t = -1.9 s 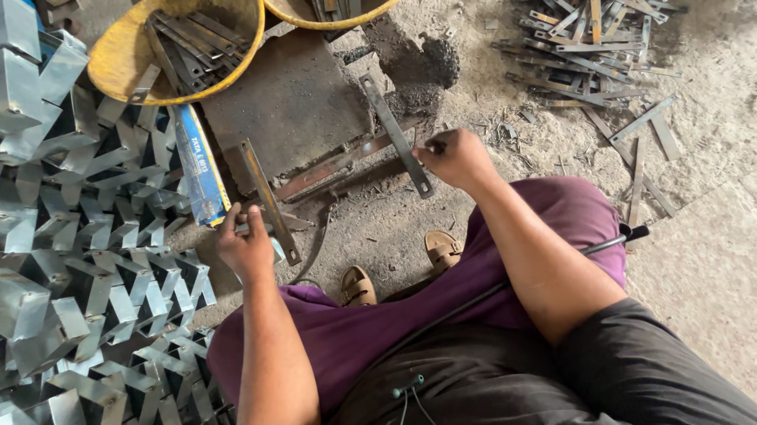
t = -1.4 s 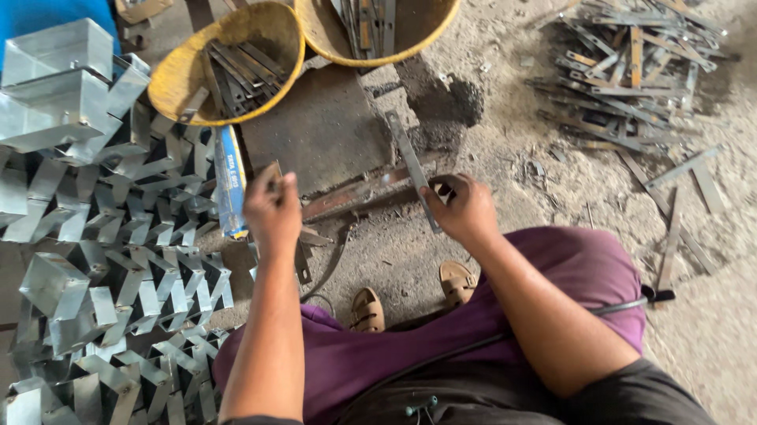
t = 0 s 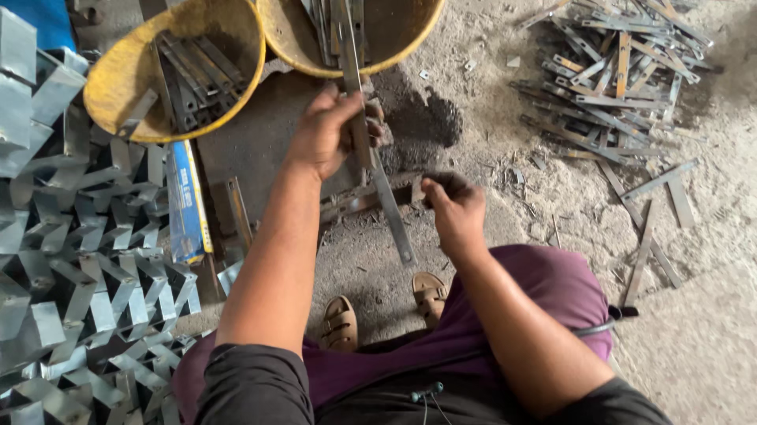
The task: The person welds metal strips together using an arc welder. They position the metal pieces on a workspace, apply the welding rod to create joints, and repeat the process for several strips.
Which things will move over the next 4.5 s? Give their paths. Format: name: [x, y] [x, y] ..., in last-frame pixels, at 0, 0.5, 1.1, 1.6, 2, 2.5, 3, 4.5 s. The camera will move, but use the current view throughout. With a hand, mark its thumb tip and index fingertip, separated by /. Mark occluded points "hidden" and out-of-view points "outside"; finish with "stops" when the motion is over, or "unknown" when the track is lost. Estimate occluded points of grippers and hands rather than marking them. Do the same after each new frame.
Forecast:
rust-streaked flat metal strip: [242, 228] [242, 228] [242, 228] [242, 228] [242, 228] [242, 228] [242, 228] [253, 253]
grey flat metal strip with end holes: [390, 203] [381, 188] [382, 181] [382, 192] stops
long slotted metal strip: [354, 83] [251, 188] [237, 205] [335, 217] [319, 217] stops
left hand: [354, 100]/[359, 89] [274, 217]/[275, 201] [251, 227]/[262, 215] [327, 238]/[324, 213] [315, 225]/[317, 207] [321, 225]/[319, 207] [322, 225]/[319, 205] [279, 244]/[270, 203]
right hand: [426, 181]/[423, 176] [395, 253]/[418, 198] [401, 246]/[413, 194] [407, 224]/[431, 180] [406, 222]/[425, 182] [407, 220]/[426, 181] [409, 219]/[425, 182] [382, 202]/[357, 173]

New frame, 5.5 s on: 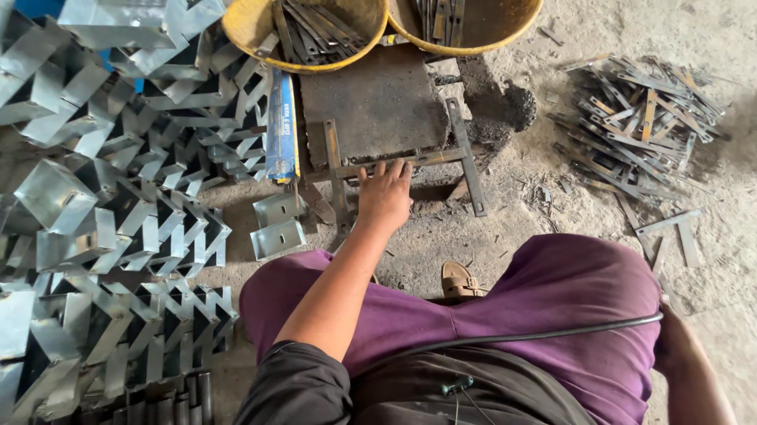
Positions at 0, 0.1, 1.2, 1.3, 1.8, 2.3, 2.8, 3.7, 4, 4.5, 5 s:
long slotted metal strip: [400, 164] [400, 163] [387, 156] [386, 157] [387, 155] [382, 151] [389, 149] stops
welding electrode holder with cable: hidden hidden [543, 201] [543, 199] [541, 196] [544, 192] [547, 191] [553, 189] [557, 191] [556, 191] [562, 188]
left hand: [407, 197]/[407, 161] [409, 199]/[407, 161] [396, 195]/[392, 157] [396, 194]/[392, 156] [398, 193]/[392, 155] [395, 188]/[392, 151] stops
right hand: [656, 297]/[627, 297] [651, 284]/[630, 282] [510, 225]/[558, 188] [510, 225]/[557, 187] [511, 223]/[554, 186] [511, 222]/[543, 183] [514, 218]/[560, 181] [522, 215]/[547, 187] [528, 214]/[549, 187] [526, 214]/[554, 184] [529, 210]/[555, 181]

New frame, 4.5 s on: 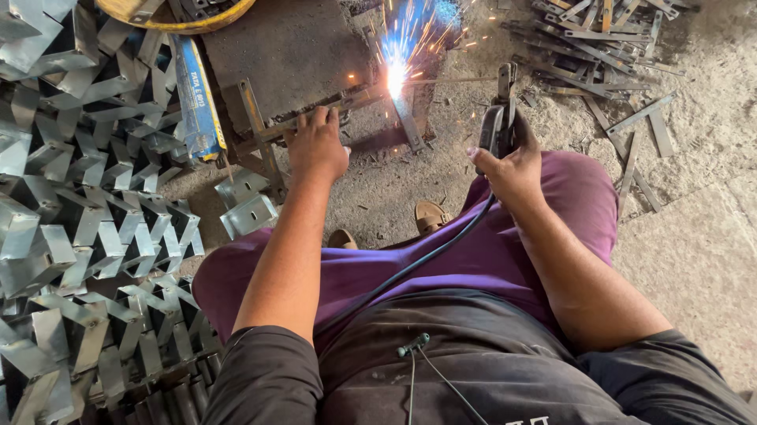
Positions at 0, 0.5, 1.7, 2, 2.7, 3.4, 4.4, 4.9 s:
long slotted metal strip: [326, 113] [328, 109] [340, 100] stops
welding electrode holder with cable: [502, 119] [505, 114] [228, 239] [231, 231] [228, 231] [231, 232] [234, 227] [228, 220]
left hand: [346, 150]/[332, 106] [345, 147]/[333, 108] [353, 143]/[343, 100] stops
right hand: [474, 150]/[499, 112] [475, 145]/[498, 109] [265, 255]/[226, 235] [265, 249]/[231, 228] [255, 249]/[230, 229] [261, 247]/[231, 228] [262, 243]/[232, 225] [261, 239]/[226, 217]

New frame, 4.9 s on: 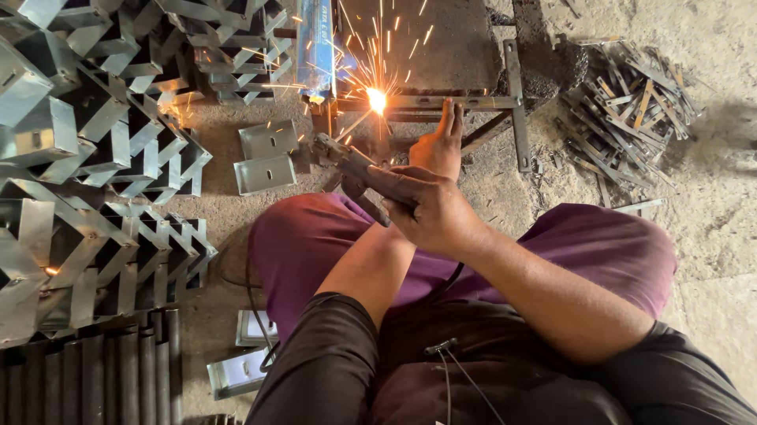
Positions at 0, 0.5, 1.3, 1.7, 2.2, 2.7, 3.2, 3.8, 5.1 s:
rust-streaked flat metal strip: [380, 104] [380, 104] [353, 107] [394, 110] [442, 113] [449, 111] stops
grey flat metal strip with end holes: [518, 105] [506, 114] [489, 126] [461, 79] outside outside outside outside outside
long slotted metal strip: [448, 103] [444, 104] [408, 114] [446, 68] [410, 53] [422, 45] stops
welding electrode holder with cable: [368, 172] [558, 90] [597, 171] [597, 160] [537, 157] [536, 151] [530, 151] [527, 149] [559, 145]
left hand: [440, 144]/[455, 103] [439, 146]/[452, 102] [418, 113]/[417, 112] [457, 85]/[460, 71] [416, 61]/[416, 46] [433, 65]/[430, 49] [434, 66]/[432, 53] [434, 63]/[430, 51] [430, 60]/[432, 49]
right hand: [390, 204]/[372, 168] [548, 127]/[557, 88] [592, 161]/[594, 160] [574, 163]/[602, 145] [510, 180]/[554, 133] [510, 180]/[554, 134] [506, 183]/[548, 134] [502, 179]/[541, 133] [525, 161]/[571, 128]

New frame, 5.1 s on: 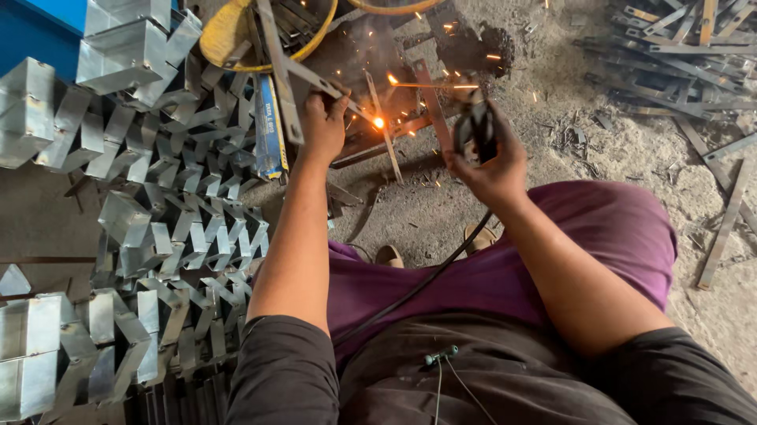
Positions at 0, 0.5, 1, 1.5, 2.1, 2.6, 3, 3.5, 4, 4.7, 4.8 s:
rust-streaked flat metal strip: [383, 128] [223, 130] [262, 82] [270, 75] [273, 73] [274, 71] [274, 69] [273, 69] [241, 94] outside outside
grey flat metal strip with end holes: [279, 65] [397, 101] [389, 129] [385, 134] [386, 133] [386, 131] [387, 131] [385, 130] [379, 119] [694, 102] [734, 71]
long slotted metal strip: [331, 91] [318, 108] [327, 102] [328, 97] [329, 93] [331, 92] [330, 90] [329, 89] [316, 105] [672, 2] outside
welding electrode holder with cable: [479, 124] [514, 107] [447, 145] [442, 144] [444, 140] [445, 137] [445, 136] [444, 131] [594, 118] hidden hidden
left hand: [345, 99]/[341, 90] [315, 111]/[331, 98] [346, 109]/[344, 113] [351, 106]/[347, 109] [352, 104]/[349, 105] [354, 100]/[350, 104] [352, 100]/[348, 101] [351, 100]/[349, 102] [337, 109]/[340, 107] outside outside
right hand: [447, 155]/[485, 100] [483, 130]/[523, 90] [435, 178]/[454, 125] [430, 177]/[448, 125] [429, 174]/[451, 120] [429, 172]/[449, 120] [430, 173]/[451, 120] [430, 170]/[448, 117] [602, 104]/[594, 99] [621, 280]/[607, 270] [621, 284]/[620, 275]

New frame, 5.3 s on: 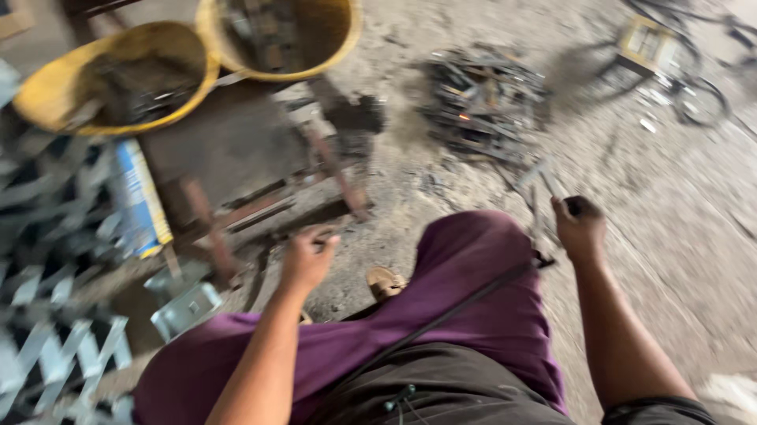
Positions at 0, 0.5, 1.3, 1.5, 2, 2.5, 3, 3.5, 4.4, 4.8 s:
grey metal strip with rust spot: hidden hidden hidden hidden hidden [216, 90] [327, 187] [232, 201] [237, 232] [237, 234]
shiny flat metal strip: hidden hidden hidden hidden hidden [225, 89] [336, 204] [339, 179] [351, 190] [355, 201]
left hand: [338, 237]/[335, 226] [386, 252]/[384, 231] [390, 247]/[386, 223] [389, 246]/[386, 222] [389, 244]/[387, 221] [375, 226]/[377, 214] [321, 195]/[339, 197] [260, 229]/[253, 225] [255, 243]/[230, 239] [255, 241]/[222, 232]
right hand: [551, 202]/[559, 207] [313, 169]/[322, 159] [202, 101]/[214, 84] [224, 113]/[228, 83] [227, 95]/[226, 80] [255, 96]/[259, 83] [381, 214]/[380, 207] [381, 229]/[361, 202] [370, 229]/[366, 233] [368, 241]/[368, 223]

